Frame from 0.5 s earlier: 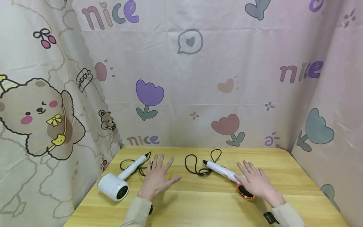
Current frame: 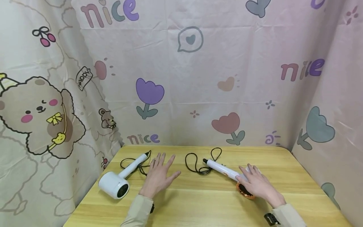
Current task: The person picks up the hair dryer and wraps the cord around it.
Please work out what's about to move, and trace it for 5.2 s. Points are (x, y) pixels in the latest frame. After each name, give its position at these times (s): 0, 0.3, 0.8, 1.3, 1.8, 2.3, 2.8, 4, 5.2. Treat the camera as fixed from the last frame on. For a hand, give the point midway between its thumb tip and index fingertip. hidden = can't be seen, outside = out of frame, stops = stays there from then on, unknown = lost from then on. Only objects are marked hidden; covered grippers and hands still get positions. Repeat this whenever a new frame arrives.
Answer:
white hair dryer with copper ring and black cord: (234, 175) (234, 175) (235, 175) (241, 171) (245, 164) (242, 161) (236, 159) (236, 163) (234, 151)
left hand: (173, 165) (172, 164) (174, 168) (176, 171) (191, 164) (197, 148) (202, 153) (207, 159) (200, 151)
right hand: (236, 173) (240, 172) (242, 171) (253, 169) (259, 161) (257, 157) (249, 153) (243, 155) (243, 144)

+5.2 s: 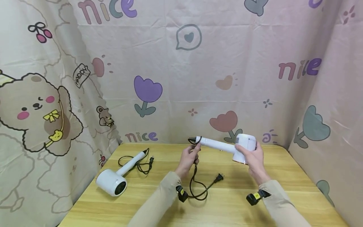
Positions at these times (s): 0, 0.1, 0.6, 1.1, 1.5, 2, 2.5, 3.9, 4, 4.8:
white hair dryer with copper ring and black cord: (231, 149) (232, 147) (237, 143) (234, 148) (235, 153) (235, 151) (237, 146) (235, 150) (235, 152) (241, 160)
right hand: (241, 143) (242, 140) (249, 134) (245, 137) (243, 141) (244, 144) (246, 144) (244, 140) (243, 141) (248, 150)

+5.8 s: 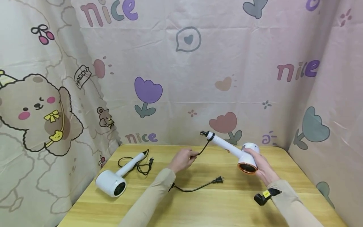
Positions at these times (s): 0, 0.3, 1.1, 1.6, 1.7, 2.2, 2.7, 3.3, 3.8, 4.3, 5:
white hair dryer with copper ring and black cord: (238, 153) (238, 150) (237, 150) (239, 150) (239, 149) (234, 154) (236, 161) (238, 155) (238, 147) stops
left hand: (195, 157) (197, 158) (196, 159) (189, 156) (191, 155) (194, 141) (191, 145) (194, 151) (196, 154) (201, 159) (201, 162)
right hand: (244, 151) (250, 148) (249, 144) (253, 142) (253, 142) (242, 144) (240, 150) (245, 150) (244, 147) (252, 144) (253, 143)

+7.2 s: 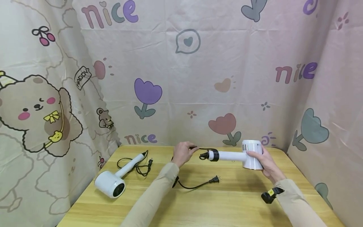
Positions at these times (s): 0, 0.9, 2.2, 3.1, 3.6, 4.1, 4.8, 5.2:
white hair dryer with copper ring and black cord: (240, 156) (241, 148) (237, 157) (234, 161) (234, 159) (238, 153) (240, 148) (239, 148)
left hand: (195, 149) (204, 156) (198, 148) (195, 146) (193, 147) (194, 153) (198, 153) (202, 156)

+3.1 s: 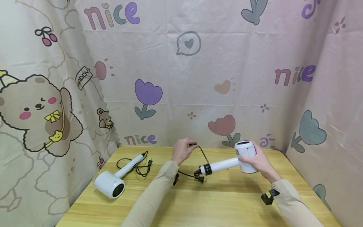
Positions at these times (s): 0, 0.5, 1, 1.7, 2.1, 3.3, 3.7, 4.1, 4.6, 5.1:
white hair dryer with copper ring and black cord: (234, 162) (233, 160) (238, 154) (239, 149) (239, 149) (233, 155) (232, 159) (235, 166) (239, 160) (242, 149)
left hand: (195, 146) (193, 148) (194, 154) (198, 154) (202, 157) (201, 149) (197, 145) (191, 141) (192, 147) (195, 153)
right hand: (241, 150) (241, 149) (247, 146) (250, 146) (250, 148) (242, 145) (239, 147) (240, 152) (246, 151) (253, 145)

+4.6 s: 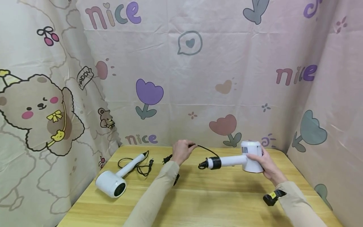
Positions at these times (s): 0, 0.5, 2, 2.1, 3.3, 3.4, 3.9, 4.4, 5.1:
white hair dryer with copper ring and black cord: (240, 160) (243, 149) (240, 152) (238, 155) (238, 164) (239, 163) (239, 158) (240, 153) (239, 153)
left hand: (193, 146) (196, 152) (208, 155) (207, 152) (198, 144) (197, 144) (197, 153) (200, 158) (206, 157)
right hand: (247, 151) (255, 145) (251, 144) (249, 145) (244, 153) (245, 153) (245, 154) (247, 153) (251, 150)

